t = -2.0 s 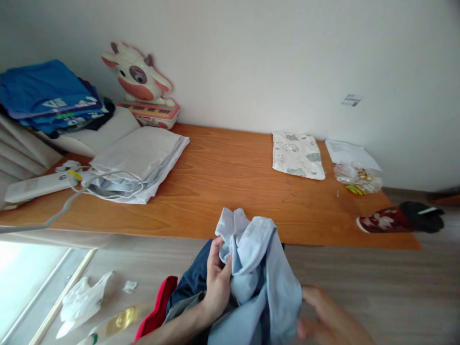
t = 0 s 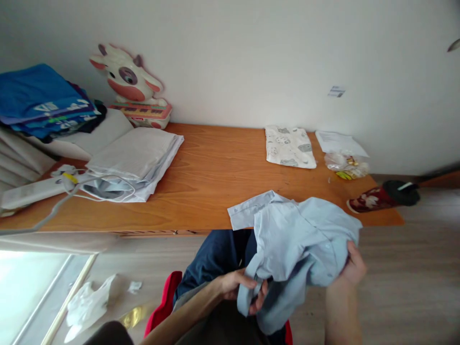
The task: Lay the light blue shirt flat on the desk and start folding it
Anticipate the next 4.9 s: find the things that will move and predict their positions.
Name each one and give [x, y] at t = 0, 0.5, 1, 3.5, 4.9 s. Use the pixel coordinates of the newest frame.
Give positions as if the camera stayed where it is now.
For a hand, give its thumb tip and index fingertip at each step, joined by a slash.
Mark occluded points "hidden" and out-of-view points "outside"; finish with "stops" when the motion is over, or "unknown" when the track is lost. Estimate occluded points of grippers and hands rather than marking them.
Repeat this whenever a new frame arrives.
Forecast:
light blue shirt: [295, 249] [328, 260] [291, 225] [247, 192] [255, 211]
left hand: [257, 285]/[267, 291] [230, 231]/[235, 217] [223, 106]/[226, 94] [218, 207]/[212, 180] [207, 217]/[212, 198]

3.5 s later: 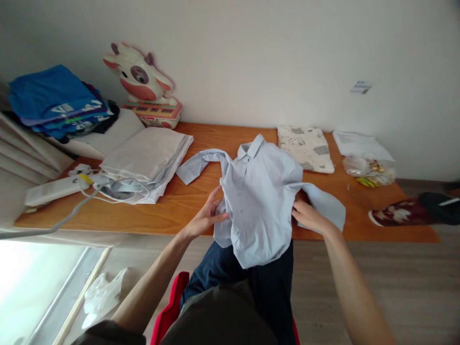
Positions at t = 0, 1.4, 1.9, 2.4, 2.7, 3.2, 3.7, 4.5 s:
light blue shirt: [259, 199] [267, 221] [251, 228] [255, 225] [254, 226] [260, 233] [257, 231] [262, 223]
left hand: [227, 215]/[222, 185] [216, 226]/[221, 205] [210, 213]/[213, 210] [276, 230]/[279, 207] [274, 236]/[278, 212] [297, 219]/[299, 203] [279, 194]/[285, 184] [300, 171]/[296, 174]
right hand: [284, 209]/[281, 205] [326, 261]/[328, 240] [323, 229]/[325, 218] [354, 198]/[351, 187] [335, 205]/[359, 187] [389, 186]/[438, 169] [292, 248]/[286, 232] [327, 210]/[323, 202]

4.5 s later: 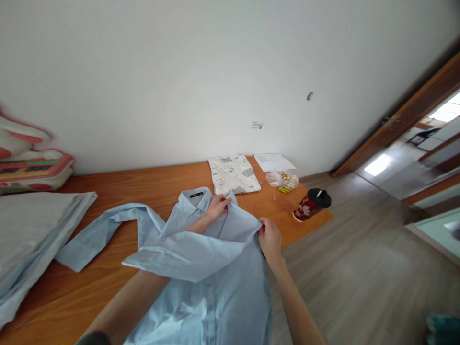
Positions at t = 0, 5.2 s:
left hand: [231, 198]/[228, 202] outside
right hand: [261, 228]/[256, 221] outside/[278, 344]

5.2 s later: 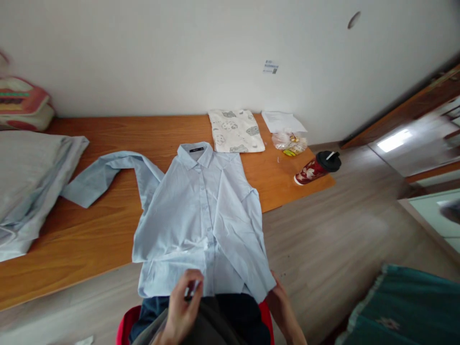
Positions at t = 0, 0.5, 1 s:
light blue shirt: [203, 225] [203, 235] [204, 243]
left hand: [201, 283]/[201, 284] [140, 287]/[141, 297] [149, 289]/[132, 306]

